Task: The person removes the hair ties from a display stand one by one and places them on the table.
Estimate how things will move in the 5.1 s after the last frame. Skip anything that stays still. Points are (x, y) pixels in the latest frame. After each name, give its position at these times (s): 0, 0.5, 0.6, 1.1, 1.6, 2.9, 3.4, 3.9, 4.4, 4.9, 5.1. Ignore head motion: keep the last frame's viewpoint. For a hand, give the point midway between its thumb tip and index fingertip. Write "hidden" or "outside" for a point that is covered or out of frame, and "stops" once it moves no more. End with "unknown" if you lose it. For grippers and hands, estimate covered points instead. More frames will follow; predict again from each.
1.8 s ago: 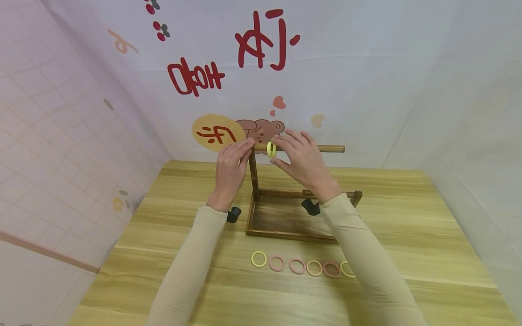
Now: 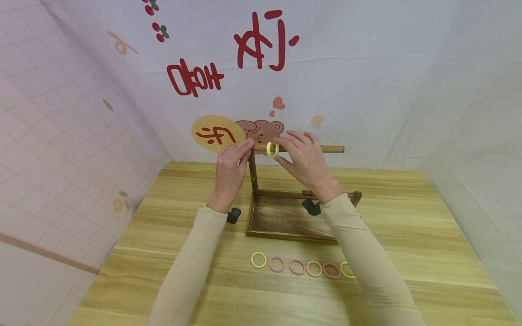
yellow hair tie: (277, 149) (279, 149) (279, 150) (282, 150) (285, 149) (292, 149) (295, 149) (298, 149) (300, 149) (303, 149) (304, 149)
right hand: (276, 149) (277, 149) (277, 149) (279, 150) (283, 149) (290, 148) (293, 149) (296, 149) (299, 150) (302, 149) (303, 149)

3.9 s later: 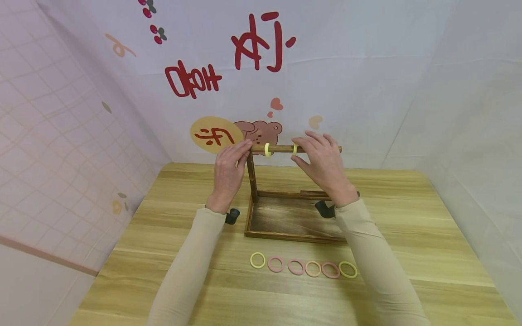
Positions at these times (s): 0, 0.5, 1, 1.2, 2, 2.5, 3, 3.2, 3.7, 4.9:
yellow hair tie: (295, 149) (297, 149) (301, 149) (302, 149) (307, 149) (311, 149) (314, 149) (315, 149) (318, 150) (325, 149)
right hand: (294, 149) (296, 150) (299, 149) (301, 149) (306, 149) (309, 149) (312, 150) (314, 150) (317, 150) (324, 149)

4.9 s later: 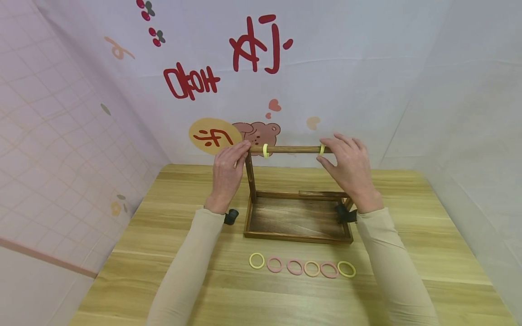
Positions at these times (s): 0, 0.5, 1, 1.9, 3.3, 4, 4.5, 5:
yellow hair tie: (322, 149) (325, 149) (329, 149) hidden (363, 168) (370, 193) (364, 217) (357, 240)

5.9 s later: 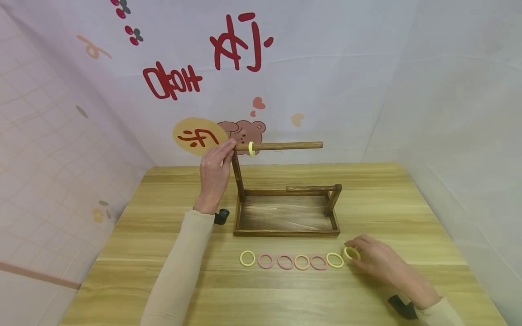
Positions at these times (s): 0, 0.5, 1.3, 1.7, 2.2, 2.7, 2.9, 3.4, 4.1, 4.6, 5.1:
right hand: (351, 255) (351, 260) (346, 252) (343, 226) (333, 199) (313, 180) (305, 174) (280, 161) (253, 154) (248, 152) (248, 151)

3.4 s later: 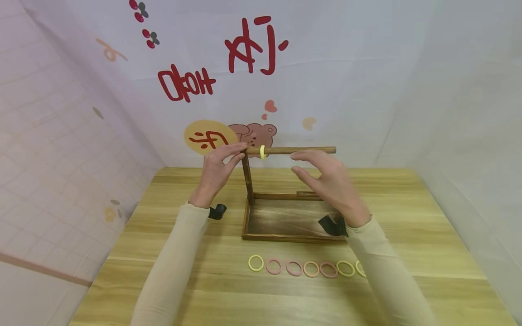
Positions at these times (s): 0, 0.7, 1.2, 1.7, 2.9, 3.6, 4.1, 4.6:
yellow hair tie: (263, 152) (263, 152) (262, 155) (262, 154) (263, 153) (268, 152) (273, 150) (277, 150)
right hand: (293, 165) (266, 158) (260, 155) (261, 154) (261, 154) (265, 152) (270, 150) (274, 150)

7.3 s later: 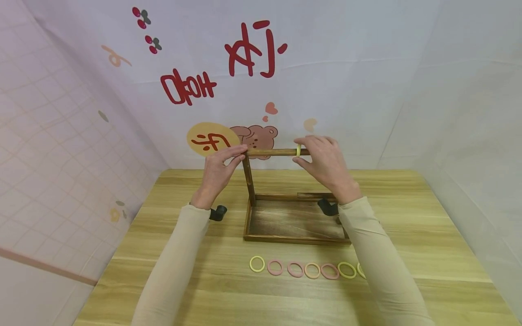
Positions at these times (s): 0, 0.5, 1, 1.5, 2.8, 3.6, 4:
yellow hair tie: (299, 150) (301, 150) (304, 150) (308, 151) (318, 151) (321, 150) (324, 151)
right hand: (295, 151) (298, 151) (302, 151) (305, 151) (315, 151) (319, 151) (322, 150)

